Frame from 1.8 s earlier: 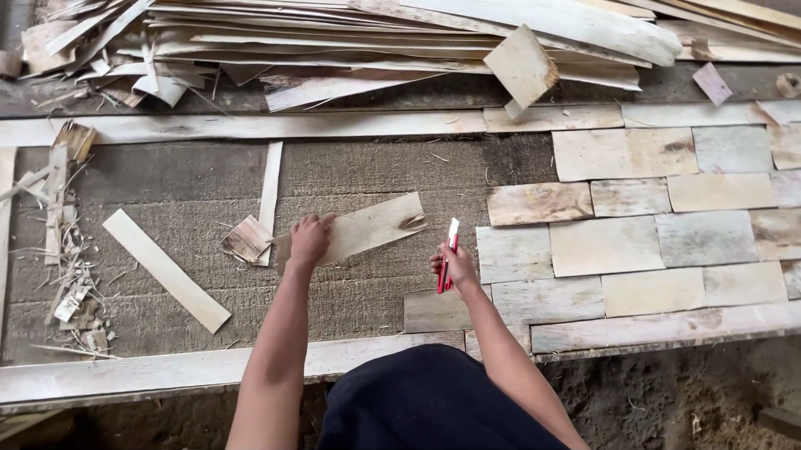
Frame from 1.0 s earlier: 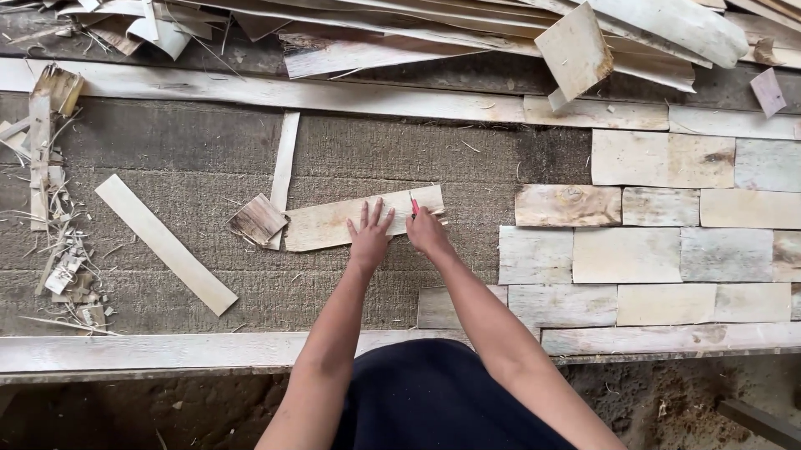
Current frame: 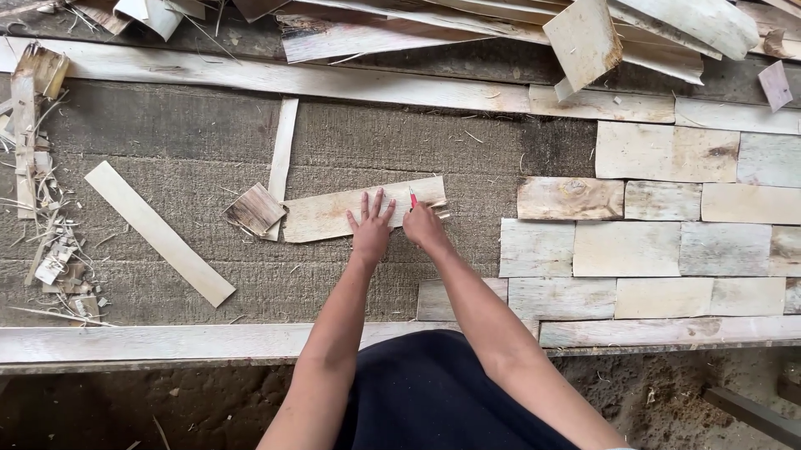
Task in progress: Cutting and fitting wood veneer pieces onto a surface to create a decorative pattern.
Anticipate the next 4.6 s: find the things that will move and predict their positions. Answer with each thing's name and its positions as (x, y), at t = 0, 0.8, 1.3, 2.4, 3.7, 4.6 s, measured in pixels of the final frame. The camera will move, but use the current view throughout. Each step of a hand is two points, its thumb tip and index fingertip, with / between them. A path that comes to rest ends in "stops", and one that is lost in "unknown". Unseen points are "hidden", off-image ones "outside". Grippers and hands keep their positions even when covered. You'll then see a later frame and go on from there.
red utility knife: (414, 201) (422, 246) (422, 243) (423, 244) (436, 241) (434, 242)
narrow veneer strip: (282, 166) (282, 166) (285, 161) (204, 169) (404, 210) (406, 210)
brown square veneer scrap: (257, 210) (257, 210) (257, 210) (242, 216) (244, 232) (244, 232)
left hand: (391, 231)/(394, 203) (399, 227)/(394, 205) (290, 194)/(273, 184) (213, 182)/(218, 182) (405, 224)/(398, 221) (411, 229)/(405, 193)
right hand: (404, 217)/(413, 219) (413, 255)/(421, 257) (414, 257)/(425, 259) (417, 257)/(423, 256) (418, 253)/(428, 248) (418, 251)/(425, 247)

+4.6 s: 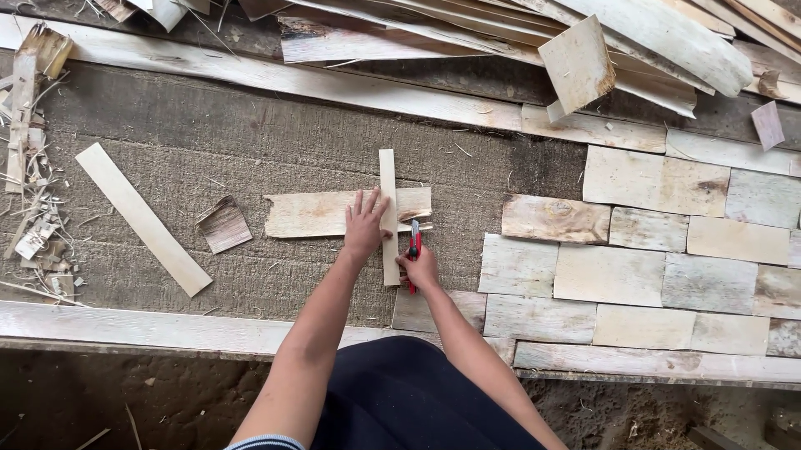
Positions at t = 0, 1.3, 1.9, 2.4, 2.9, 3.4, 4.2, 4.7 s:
red utility knife: (413, 251) (415, 249) (415, 247) (415, 239) (402, 202) (397, 202) (401, 246) (402, 250)
right hand: (397, 259)/(405, 255) (398, 260)/(407, 255) (399, 258)/(408, 254) (404, 249)/(413, 252) (393, 218)/(401, 219) (387, 215)/(397, 217) (390, 258)/(403, 254) (390, 258)/(400, 259)

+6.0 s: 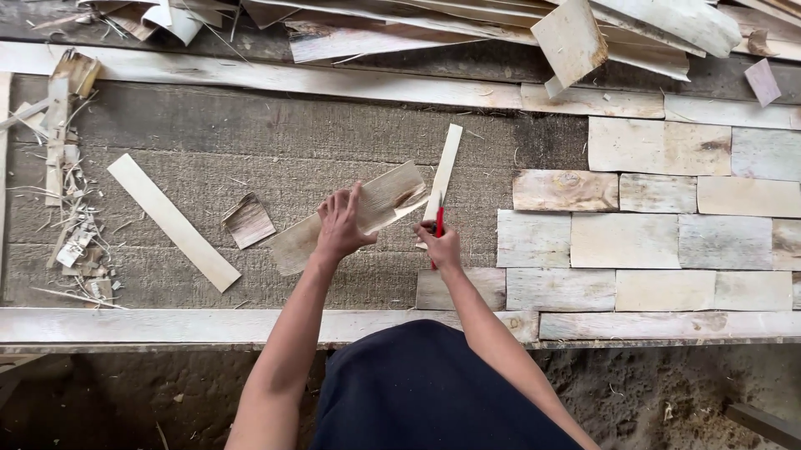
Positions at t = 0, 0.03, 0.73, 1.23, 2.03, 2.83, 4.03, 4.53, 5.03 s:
red utility knife: (438, 225) (435, 227) (416, 271) (405, 263) (414, 239) (438, 239) (359, 274) (430, 230) (352, 235)
wide pale veneer piece: (350, 217) (351, 219) (350, 238) (329, 270) (311, 289) (315, 285) (309, 308) (306, 261) (287, 255)
small veneer sliver: hidden hidden hidden hidden (379, 245) (403, 233) (346, 246) (403, 217) (421, 213)
left hand: (375, 238)/(359, 184) (376, 239)/(360, 184) (374, 272)/(355, 208) (360, 247)/(371, 239) (349, 257)/(356, 256) (345, 250)/(348, 249) (349, 249)/(331, 246) (330, 245)/(328, 222) (318, 238)/(312, 213)
right hand: (413, 227)/(423, 228) (409, 226)/(417, 228) (400, 245)/(400, 247) (389, 240)/(392, 245) (380, 250)/(390, 246) (407, 233)/(414, 232) (345, 274)/(346, 267) (408, 222)/(411, 222) (341, 253)/(352, 250)

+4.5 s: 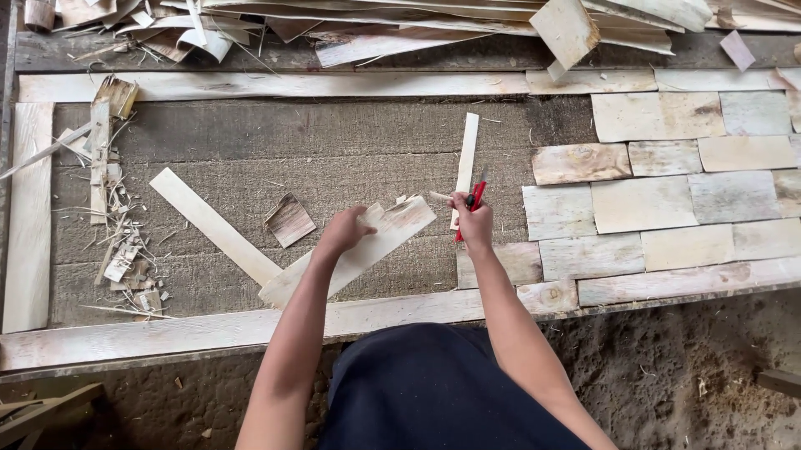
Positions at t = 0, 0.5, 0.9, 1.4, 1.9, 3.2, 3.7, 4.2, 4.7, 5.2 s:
red utility knife: (474, 200) (394, 220) (379, 218) (377, 220) (377, 222) (435, 236) (420, 216) (424, 196) (408, 240) (480, 208)
wide pale veneer piece: (350, 251) (331, 248) (319, 250) (319, 250) (319, 250) (320, 252) (320, 252) (334, 235) (335, 206) (338, 225)
pale square veneer offcut: hidden hidden (394, 212) (394, 212) (394, 212) (394, 212) (396, 218) (383, 179) (365, 135) (365, 135)
left hand: (373, 232)/(367, 211) (359, 229)/(352, 205) (369, 239)/(364, 214) (371, 242)/(365, 216) (373, 244)/(365, 216) (373, 250)/(361, 216) (355, 263)/(341, 227) (362, 249)/(345, 212) (314, 209)/(304, 198) (330, 239)/(320, 247)
right hand: (453, 194)/(454, 196) (387, 237)/(395, 234) (371, 232)/(383, 232) (368, 235)/(381, 233) (368, 236)/(382, 236) (429, 248)/(429, 247) (401, 232)/(420, 220) (404, 190)/(412, 192) (387, 239)/(394, 237) (453, 219)/(474, 215)

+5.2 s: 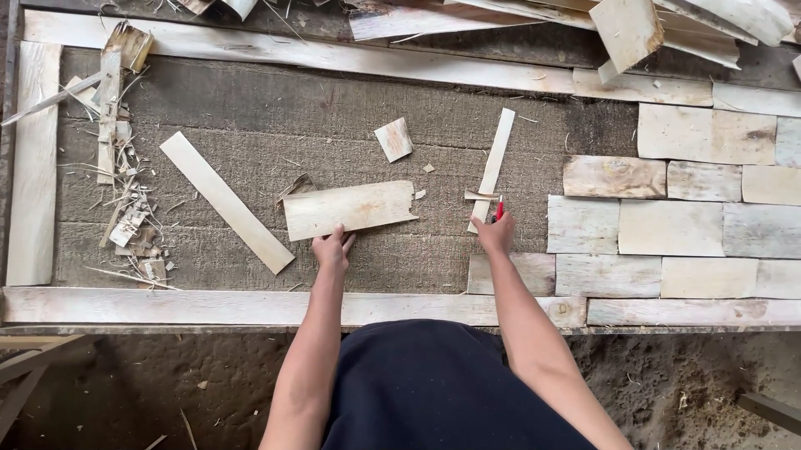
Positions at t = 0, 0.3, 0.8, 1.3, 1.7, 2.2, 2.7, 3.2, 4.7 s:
red utility knife: (499, 212) (491, 217) (476, 190) (420, 233) (409, 248) (412, 243) (421, 221) (441, 228) (411, 231)
narrow veneer strip: (492, 170) (490, 168) (456, 142) (390, 182) (377, 204) (384, 202) (386, 180) (417, 170) (386, 197)
left hand: (340, 225)/(328, 230) (338, 229)/(330, 238) (349, 222)/(350, 237) (360, 221)/(362, 215) (381, 224)/(373, 202) (388, 221)/(378, 202) (377, 232)/(362, 194) (371, 236)/(361, 195) (391, 236)/(388, 204)
right hand: (469, 220)/(491, 218) (473, 221)/(485, 220) (460, 201)/(466, 198) (405, 244)/(408, 240) (393, 255)/(398, 258) (399, 253)/(401, 251) (416, 233)/(419, 234) (424, 228)/(427, 229) (397, 242)/(405, 246)

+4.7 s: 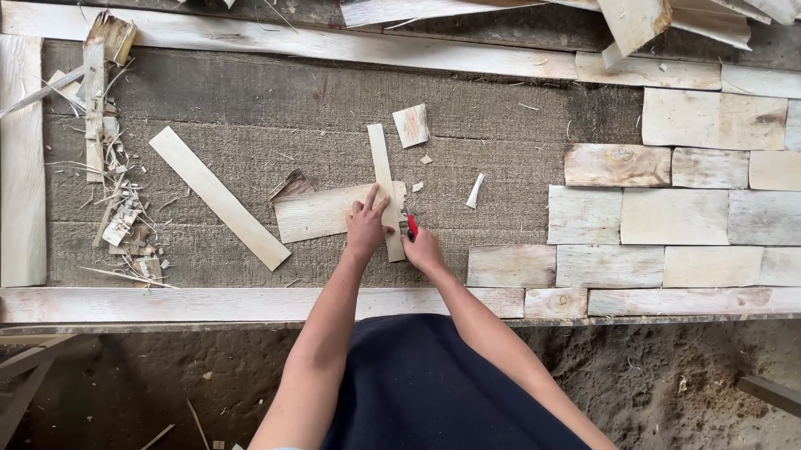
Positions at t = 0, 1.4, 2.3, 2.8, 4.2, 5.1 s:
red utility knife: (412, 228) (407, 246) (398, 193) (401, 213) (451, 226) (430, 211)
wide pale veneer piece: (338, 212) (338, 212) (338, 212) (338, 212) (335, 214) (330, 236)
narrow veneer strip: (386, 193) (384, 192) (384, 192) (384, 192) (448, 169) (432, 161)
left hand: (392, 233)/(388, 200) (392, 234)/(387, 199) (387, 231)/(387, 198) (387, 229)/(388, 199) (365, 232)/(359, 187) (363, 223)/(363, 218)
right hand: (398, 239)/(406, 242) (396, 257)/(406, 254) (387, 206)/(396, 211) (393, 224)/(399, 229) (431, 235)/(439, 239) (414, 217)/(418, 210)

